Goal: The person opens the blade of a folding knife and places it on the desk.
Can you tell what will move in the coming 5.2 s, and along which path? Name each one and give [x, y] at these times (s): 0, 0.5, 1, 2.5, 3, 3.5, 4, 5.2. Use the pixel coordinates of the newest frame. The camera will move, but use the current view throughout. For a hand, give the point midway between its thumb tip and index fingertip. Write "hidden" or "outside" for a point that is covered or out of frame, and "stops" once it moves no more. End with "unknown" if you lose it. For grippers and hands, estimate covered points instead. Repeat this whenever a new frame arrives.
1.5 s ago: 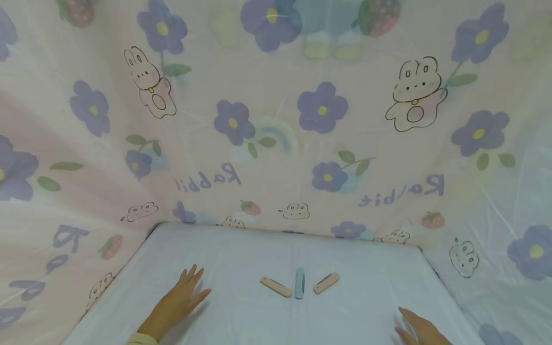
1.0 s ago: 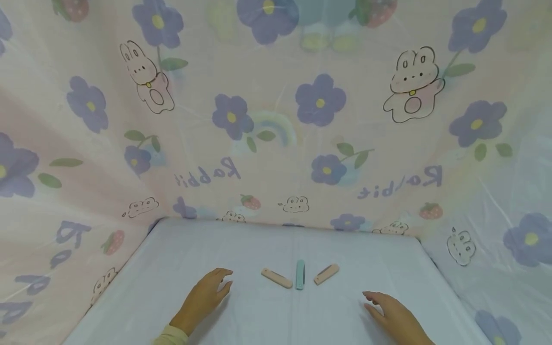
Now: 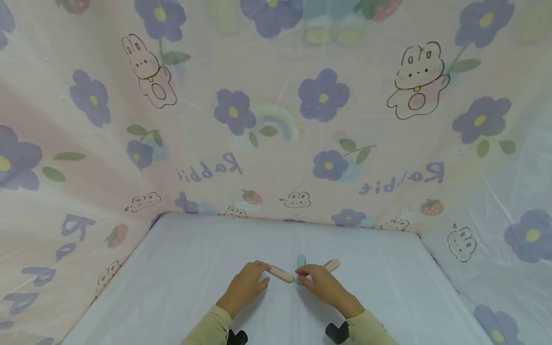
pink folding knife: [279, 273] [275, 271] [276, 275] [284, 281] [284, 270] [289, 271] [290, 276] [286, 284]
left hand: [272, 276] [273, 276] [272, 276] [280, 285] [285, 273] [291, 276] stops
right hand: [300, 278] [282, 276] [281, 279] [295, 272] [295, 273] [296, 275] [298, 280] [296, 290]

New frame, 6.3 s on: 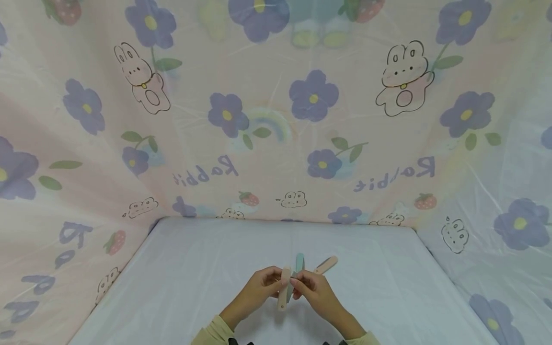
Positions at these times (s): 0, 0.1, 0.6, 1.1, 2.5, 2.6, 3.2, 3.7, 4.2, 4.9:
pink folding knife: [285, 288] [285, 288] [284, 289] [282, 283] [279, 274] [278, 274] [277, 269] [275, 267] [272, 267] [261, 254]
left hand: [289, 281] [289, 281] [288, 279] [281, 272] [269, 264] [268, 263] [265, 263] [263, 264] [258, 264] [248, 253]
right hand: [295, 286] [295, 287] [299, 286] [304, 278] [311, 273] [311, 273] [311, 272] [308, 273] [303, 273] [289, 259]

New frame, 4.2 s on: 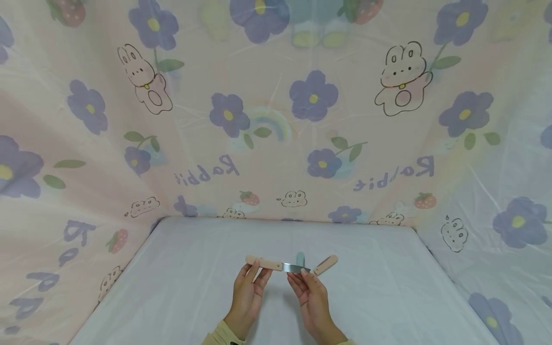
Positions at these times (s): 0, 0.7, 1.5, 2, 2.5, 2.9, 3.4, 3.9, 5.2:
pink folding knife: [273, 265] [261, 253] [259, 240] [258, 243] [258, 241] [258, 242] [259, 242] [260, 241] [264, 241]
left hand: [258, 262] [249, 252] [247, 241] [247, 244] [248, 243] [249, 242] [250, 243] [250, 243] [268, 239]
right hand: [304, 271] [290, 258] [281, 243] [280, 247] unknown

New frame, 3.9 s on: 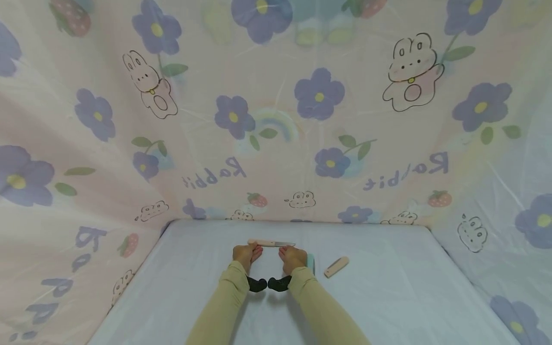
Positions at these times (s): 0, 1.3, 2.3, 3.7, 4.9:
left hand: [258, 245] [276, 240] [310, 257] stops
right hand: [290, 248] [309, 241] [327, 257] [321, 262] [319, 261]

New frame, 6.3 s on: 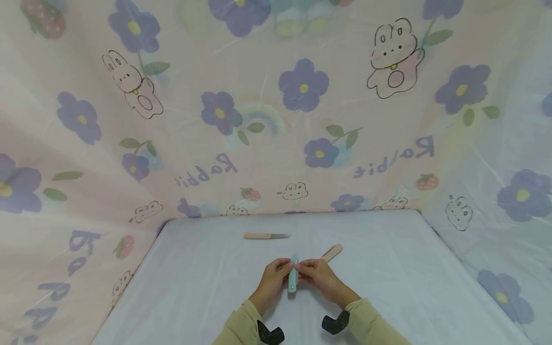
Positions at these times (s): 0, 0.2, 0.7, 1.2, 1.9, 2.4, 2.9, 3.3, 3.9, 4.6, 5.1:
left hand: [295, 263] [294, 266] [294, 269] [294, 270] [295, 273] [295, 272] [294, 270] [293, 272] [291, 270] [286, 270] [281, 269]
right hand: [299, 269] [298, 272] [298, 275] [297, 277] [301, 278] [301, 277] [303, 277] [303, 277] [305, 277] stops

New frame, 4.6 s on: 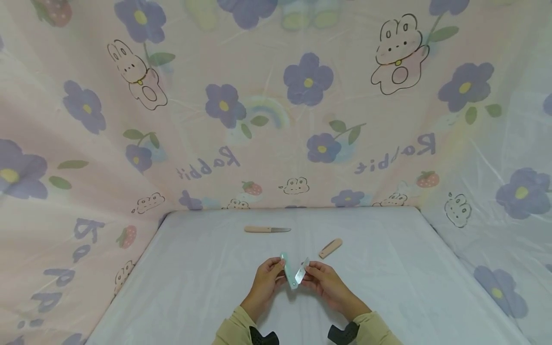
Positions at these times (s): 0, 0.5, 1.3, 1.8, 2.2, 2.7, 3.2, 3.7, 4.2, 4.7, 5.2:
teal folding knife: [290, 274] [286, 273] [285, 268] [282, 261] [281, 256] [283, 254] [282, 251] [279, 248] [269, 243] stops
left hand: [287, 263] [282, 262] [274, 258] [270, 256] [268, 253] [269, 251] [266, 249] [263, 245] [254, 243] stops
right hand: [307, 270] [310, 269] [312, 265] [310, 261] [309, 257] [312, 257] [310, 255] [306, 251] [294, 247] [291, 246] [288, 243]

